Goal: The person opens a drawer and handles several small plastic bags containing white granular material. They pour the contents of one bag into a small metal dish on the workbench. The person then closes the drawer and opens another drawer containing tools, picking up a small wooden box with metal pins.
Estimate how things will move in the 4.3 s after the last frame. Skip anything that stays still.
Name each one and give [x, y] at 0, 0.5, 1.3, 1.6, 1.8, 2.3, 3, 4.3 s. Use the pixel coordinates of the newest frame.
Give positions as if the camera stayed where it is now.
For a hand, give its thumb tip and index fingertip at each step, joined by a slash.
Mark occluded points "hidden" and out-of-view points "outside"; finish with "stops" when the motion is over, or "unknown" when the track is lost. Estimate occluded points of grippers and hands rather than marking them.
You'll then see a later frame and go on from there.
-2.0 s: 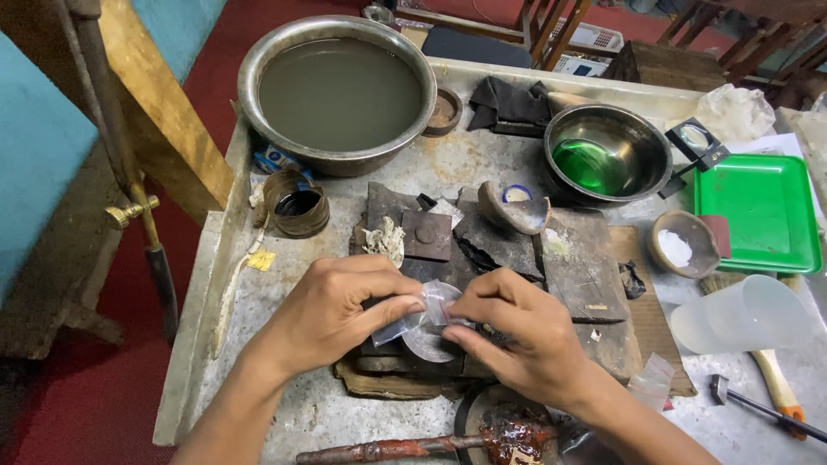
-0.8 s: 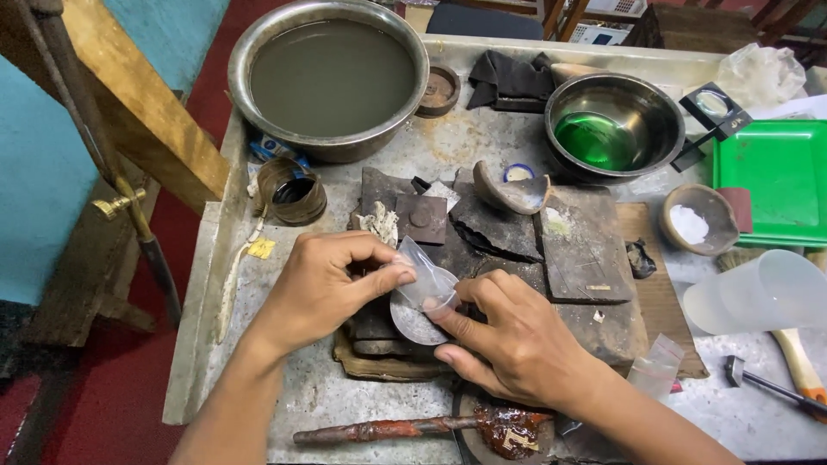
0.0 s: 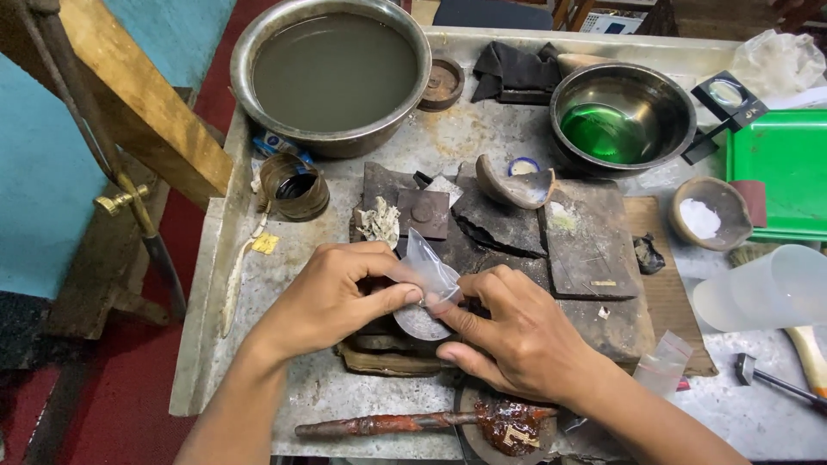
small clear zip bag with red stripe: [429, 269] [427, 267] [415, 254] [418, 250] [421, 247] [427, 252] [425, 248] [414, 245]
left hand: [417, 295]/[427, 288] [414, 305]/[427, 284] [408, 289]/[422, 262] [407, 280]/[416, 255] [405, 278]/[415, 251] [403, 275]/[413, 244] [397, 268]/[409, 240] [398, 265]/[407, 265]
right hand: [444, 352]/[431, 297] [452, 348]/[441, 294] [476, 309]/[444, 289] [486, 306]/[446, 287] [478, 298]/[435, 291] [462, 316]/[430, 291] [472, 282]/[432, 284] [463, 290]/[435, 282]

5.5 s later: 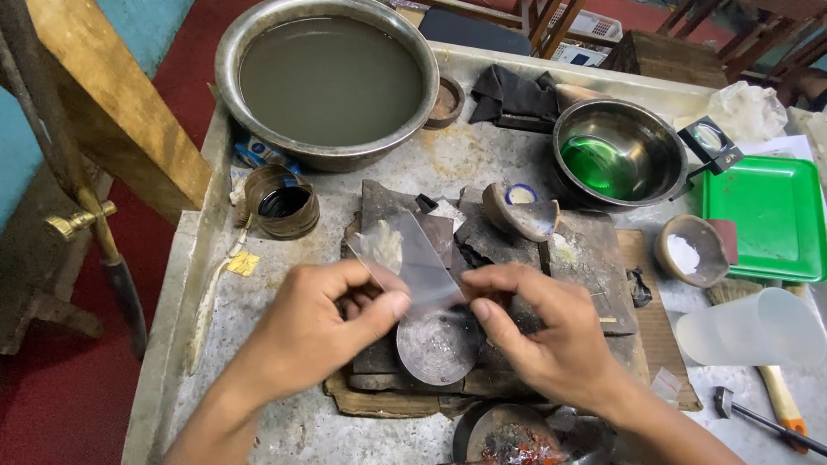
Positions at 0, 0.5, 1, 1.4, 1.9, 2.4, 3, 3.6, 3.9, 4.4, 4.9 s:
small clear zip bag with red stripe: [407, 264] [270, 357] stops
left hand: [399, 306]/[405, 310] [277, 384]/[254, 303] [158, 404]/[156, 404] outside outside outside outside outside outside outside outside
right hand: [473, 310]/[468, 283] [612, 377]/[625, 373] outside outside outside outside outside outside outside outside outside

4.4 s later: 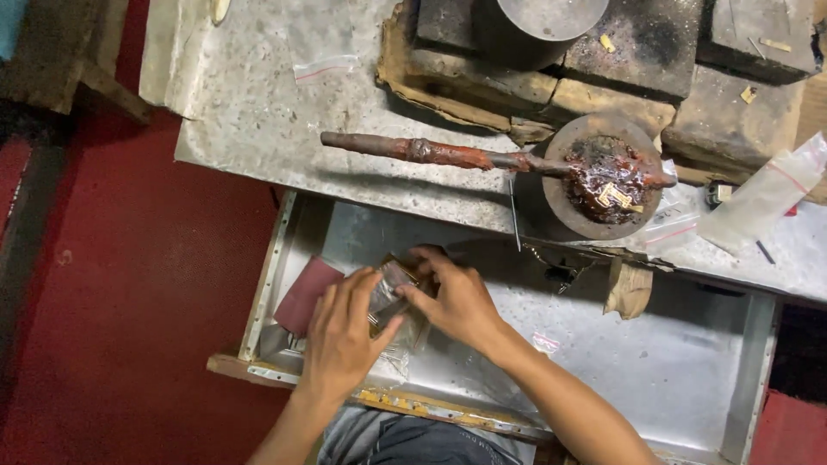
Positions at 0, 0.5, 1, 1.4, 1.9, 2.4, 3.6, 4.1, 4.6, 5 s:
small amber box of metal pins: [392, 292] [393, 295] [382, 302] [370, 303] [359, 304] [333, 338] [439, 336] [449, 341] [462, 311] [464, 322]
small grayish plastic pouch: [392, 282] [392, 287] [382, 297] [364, 298] [370, 272] [336, 244] [353, 238] stops
left hand: [401, 321]/[376, 274] [360, 306]/[354, 289] [357, 300]/[359, 295] [338, 291]/[346, 281] [321, 293]/[332, 285] [282, 334]/[299, 321] [392, 313]/[411, 300] [404, 318]/[422, 307] [443, 351]/[423, 293] [473, 379]/[413, 283]
right hand: [400, 292]/[412, 251] [415, 315]/[421, 272] [408, 311]/[399, 286] [398, 327]/[397, 307] [400, 278]/[404, 270] [358, 246]/[348, 231] [511, 365]/[488, 349] [520, 349]/[497, 340] [529, 337]/[525, 319] [511, 348]/[498, 322]

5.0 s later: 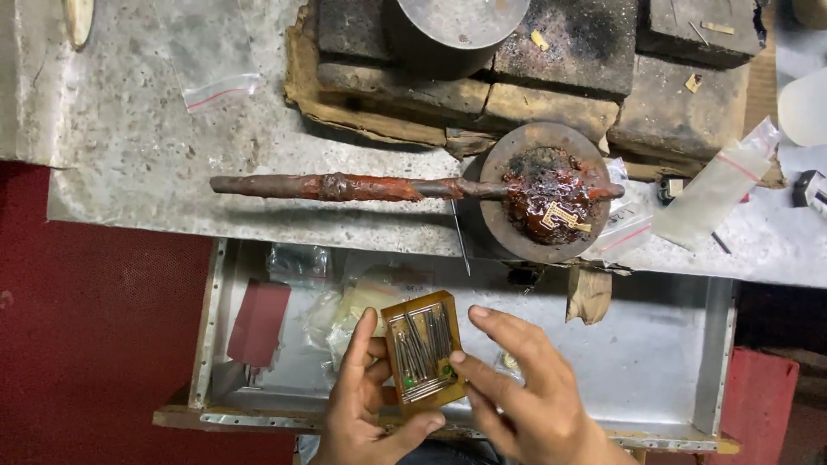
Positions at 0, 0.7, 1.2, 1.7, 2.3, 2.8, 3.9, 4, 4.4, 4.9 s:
small amber box of metal pins: [425, 351] [419, 347] [420, 344] [422, 353] [422, 337] [416, 350] [394, 344] [392, 344] [389, 339] [382, 330]
left hand: [438, 416]/[367, 312] [429, 408]/[368, 313] [429, 405]/[370, 310] [438, 422]/[360, 298] [436, 407]/[365, 282] [435, 418]/[350, 303] [434, 390]/[324, 349] [432, 389]/[323, 349] [430, 384]/[329, 345] [423, 374]/[325, 334]
right hand: [474, 381]/[458, 354] [524, 367]/[481, 343] [526, 362]/[487, 346] [454, 406]/[460, 366] [493, 418]/[502, 384] [454, 445]/[451, 422] [450, 389]/[428, 346] [443, 387]/[426, 344] [432, 382]/[417, 346] [436, 367]/[420, 328]

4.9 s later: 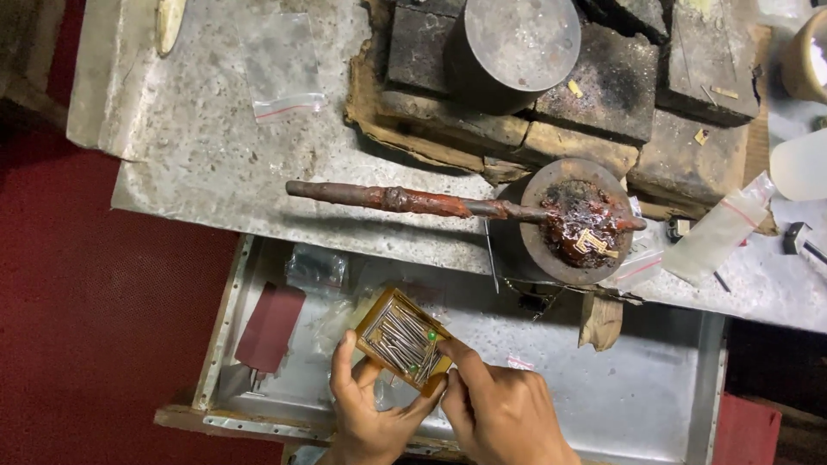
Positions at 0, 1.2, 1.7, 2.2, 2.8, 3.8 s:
small amber box of metal pins: [404, 340] [400, 331] [420, 345] [425, 342] [429, 343] [433, 343]
left hand: [441, 386]/[350, 338] [439, 383]/[344, 330] [407, 376]/[386, 318] [415, 380]/[388, 326] [418, 380]/[393, 326] [420, 380]/[401, 323]
right hand: [457, 377]/[444, 338] [453, 369]/[462, 335] [467, 349]/[469, 321] [468, 368]/[442, 344] [459, 350]/[447, 326] [459, 359]/[458, 339]

